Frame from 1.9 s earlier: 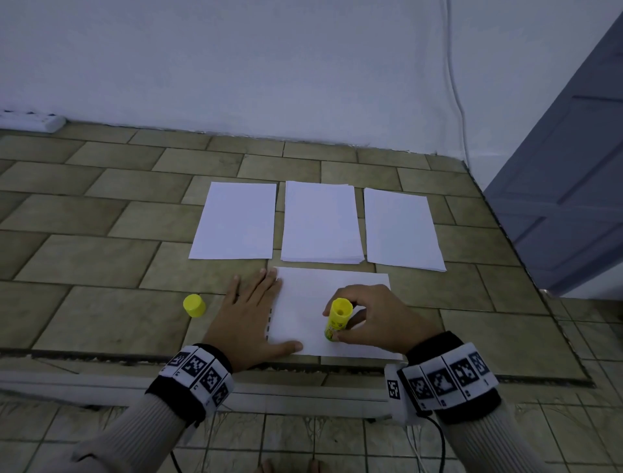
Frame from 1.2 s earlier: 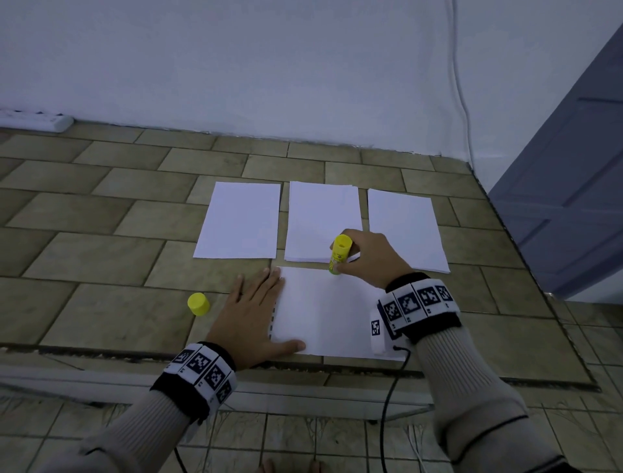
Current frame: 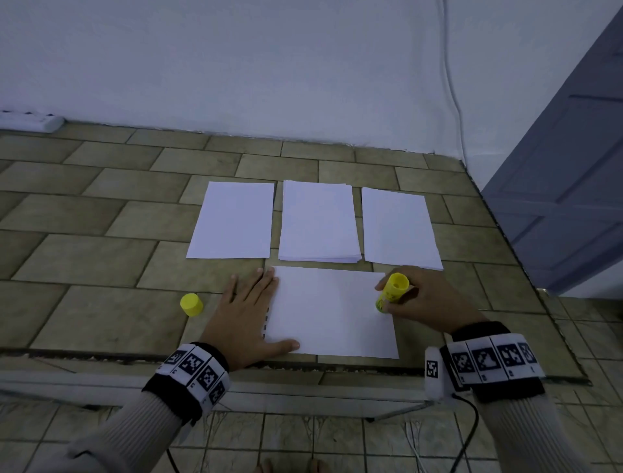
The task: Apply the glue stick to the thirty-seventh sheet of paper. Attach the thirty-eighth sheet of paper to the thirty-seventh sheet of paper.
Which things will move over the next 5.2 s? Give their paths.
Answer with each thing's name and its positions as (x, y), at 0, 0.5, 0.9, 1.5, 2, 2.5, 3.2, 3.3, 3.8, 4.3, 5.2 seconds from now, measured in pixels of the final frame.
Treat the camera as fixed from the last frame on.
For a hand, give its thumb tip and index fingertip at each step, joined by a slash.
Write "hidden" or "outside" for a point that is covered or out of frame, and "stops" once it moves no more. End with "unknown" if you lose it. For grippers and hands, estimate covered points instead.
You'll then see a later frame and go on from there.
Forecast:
yellow glue stick: (391, 292) (387, 254) (400, 283) (452, 269) stops
white paper sheet: (400, 227) (400, 227) (400, 227) (400, 227) (400, 227) (400, 227) (395, 222) (395, 222) (393, 204) (312, 259) (328, 293)
left hand: (298, 341)/(276, 276) (298, 341)/(276, 276) (298, 341)/(276, 275) (297, 343)/(275, 276) (298, 344)/(275, 274) (299, 342)/(275, 274) (298, 341)/(275, 274) (299, 341)/(274, 274) (295, 329)/(280, 276) (240, 231)/(257, 229) (275, 295)/(285, 281)
right hand: (383, 306)/(378, 291) (379, 265)/(382, 250) (401, 290)/(412, 282) (442, 273)/(461, 265) (404, 298)/(418, 310) (374, 256)/(392, 255) (368, 257)/(396, 247) (373, 255)/(396, 244) (393, 214)/(410, 213) (357, 285)/(347, 253) (383, 307)/(379, 291)

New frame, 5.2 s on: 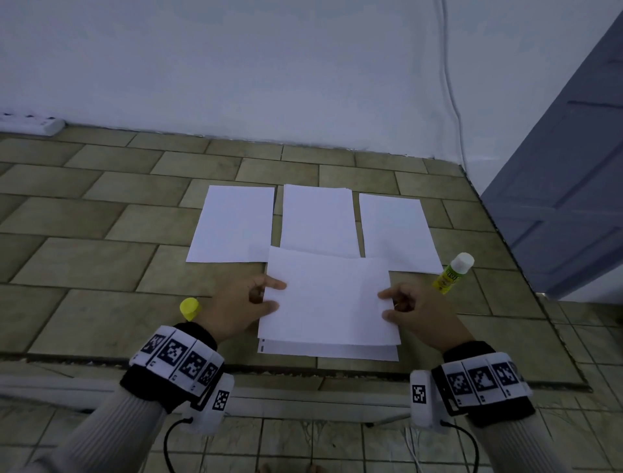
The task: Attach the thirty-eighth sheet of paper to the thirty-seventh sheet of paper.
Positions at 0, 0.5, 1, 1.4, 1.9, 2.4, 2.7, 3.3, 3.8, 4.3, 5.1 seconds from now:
white paper sheet: (328, 298) (328, 311) (329, 311) (329, 311) stops
left hand: (275, 300)/(285, 286) (280, 316)/(284, 299) (279, 316)/(283, 300) (278, 319)/(282, 302) (279, 320)/(281, 304) (291, 306)/(282, 280) (293, 306)/(276, 283) (292, 308)/(273, 289) (298, 311)/(278, 275) (298, 312)/(277, 286) (297, 311)/(280, 282)
right hand: (383, 312)/(379, 296) (385, 327)/(379, 307) (383, 327)/(379, 307) (383, 328)/(379, 308) (383, 328)/(378, 309) (379, 323)/(375, 305) (304, 318)/(312, 286) (356, 305)/(370, 275) (307, 308)/(322, 273) (356, 307)/(368, 273) (364, 305)/(377, 279)

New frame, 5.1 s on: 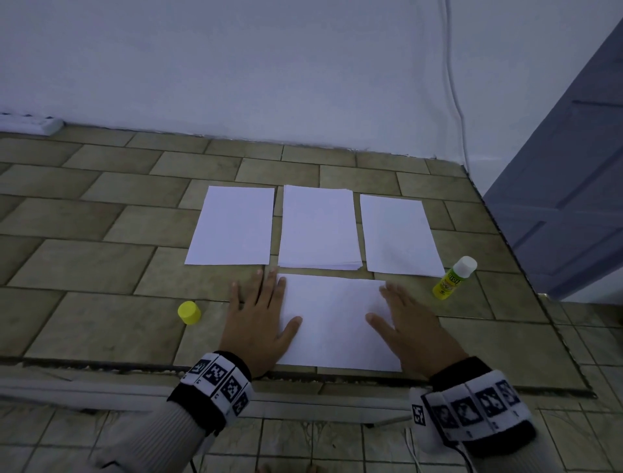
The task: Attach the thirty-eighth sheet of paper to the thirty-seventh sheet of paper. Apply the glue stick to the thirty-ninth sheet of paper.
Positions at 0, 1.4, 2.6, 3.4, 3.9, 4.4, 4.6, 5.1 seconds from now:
yellow glue stick: (454, 278) (454, 278) (454, 278) (452, 277) (447, 276) (447, 276) (447, 275) (418, 278)
white paper sheet: (332, 321) (345, 219) (318, 226) stops
white paper sheet: (234, 225) (234, 225) (234, 225) (233, 220) (232, 222) (249, 187) (312, 222) (326, 322)
left hand: (297, 315)/(279, 285) (307, 318)/(277, 279) (304, 316)/(277, 276) (264, 247)/(235, 223) (256, 243)/(243, 232) (250, 205)/(237, 204) (296, 264)/(297, 238) (277, 359)/(306, 324)
right hand: (365, 309)/(378, 282) (417, 221)/(403, 214) (347, 251)/(352, 241) (438, 265)/(462, 262) (435, 271)/(447, 269) (433, 279)/(448, 270) (437, 283)/(452, 268) (411, 279)/(422, 260)

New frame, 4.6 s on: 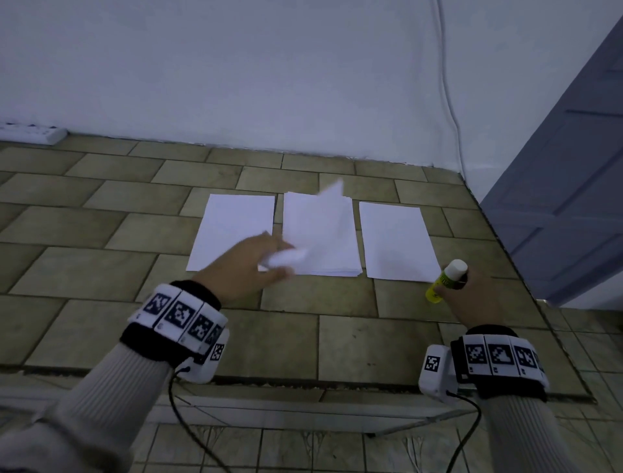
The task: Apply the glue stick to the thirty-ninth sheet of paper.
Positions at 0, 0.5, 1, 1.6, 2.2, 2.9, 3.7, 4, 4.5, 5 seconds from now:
yellow glue stick: (446, 281) (417, 283) (342, 282) (285, 267) (342, 271) (355, 281) (319, 301) (376, 304) (331, 316) (280, 345)
white paper sheet: (313, 229) (328, 327) (321, 328) stops
left hand: (297, 270)/(298, 245) (279, 366)/(307, 330) (295, 332)/(269, 292) (289, 333)/(269, 299) (288, 333)/(266, 296) (289, 332)/(268, 292) (294, 343)/(267, 290) (294, 341)/(267, 291) (284, 326)/(268, 288) (268, 316)/(266, 298)
right hand: (436, 289)/(450, 274) (410, 285)/(421, 266) (331, 286)/(347, 265) (277, 281)/(282, 268) (335, 281)/(345, 274) (345, 291)/(354, 287) (310, 311)/(316, 300) (368, 315)/(371, 307) (321, 326)/(324, 316) (271, 357)/(272, 333)

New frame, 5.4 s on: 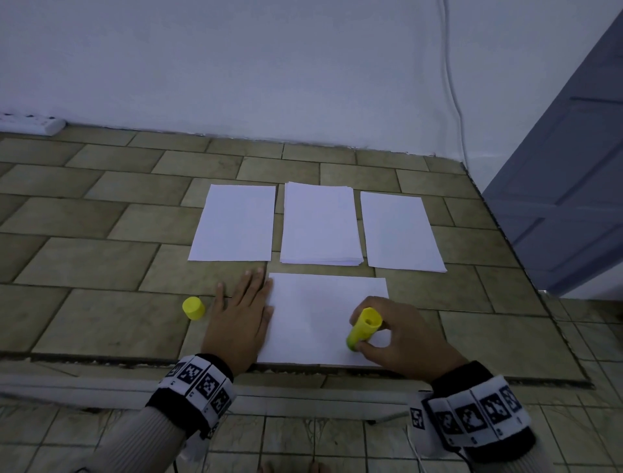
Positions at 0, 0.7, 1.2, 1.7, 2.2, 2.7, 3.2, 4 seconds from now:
yellow glue stick: (363, 329) (342, 318) (275, 325) (302, 263) (332, 334) (333, 274) (369, 306) (390, 273)
left hand: (268, 303)/(267, 287) (269, 304)/(268, 282) (266, 314)/(268, 284) (266, 307)/(270, 284) (301, 335)/(270, 279) stops
right hand: (354, 340)/(352, 328) (332, 331)/(331, 310) (273, 336)/(268, 317) (300, 277)/(305, 265) (324, 345)/(324, 332) (330, 287)/(334, 280) (361, 317)/(366, 313) (382, 286)/(386, 277)

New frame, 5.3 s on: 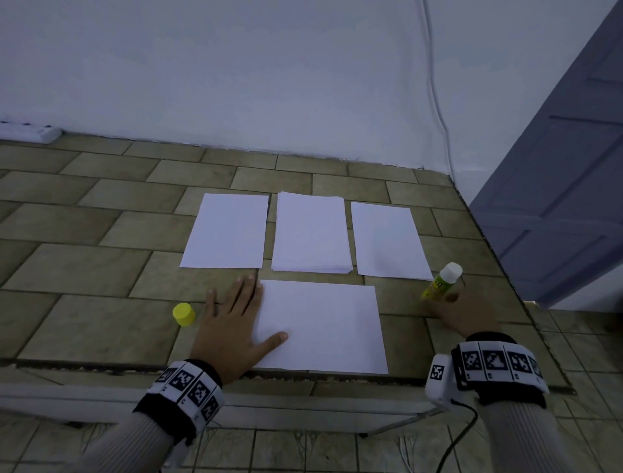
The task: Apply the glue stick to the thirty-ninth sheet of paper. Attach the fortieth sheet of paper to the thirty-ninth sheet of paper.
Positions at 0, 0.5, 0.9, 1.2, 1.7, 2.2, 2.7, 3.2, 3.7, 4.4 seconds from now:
white paper sheet: (388, 240) (388, 240) (387, 236) (383, 238) (387, 200) (318, 287) (321, 296) (321, 318) stops
left hand: (285, 331)/(260, 286) (274, 316)/(262, 282) (273, 320)/(263, 286) (275, 321)/(260, 286) (262, 284)/(258, 262) (260, 264)/(265, 247) (265, 303)/(276, 288) (268, 320)/(278, 305) (267, 325)/(272, 311) (265, 331)/(270, 315)
right hand: (422, 300)/(440, 309) (377, 268)/(382, 265) (369, 271)/(387, 259) (373, 263)/(384, 257) (389, 215)/(398, 210) (368, 315)/(364, 293) (385, 322)/(373, 300) (376, 334)/(372, 317) (372, 336)/(367, 316) (371, 338)/(367, 318)

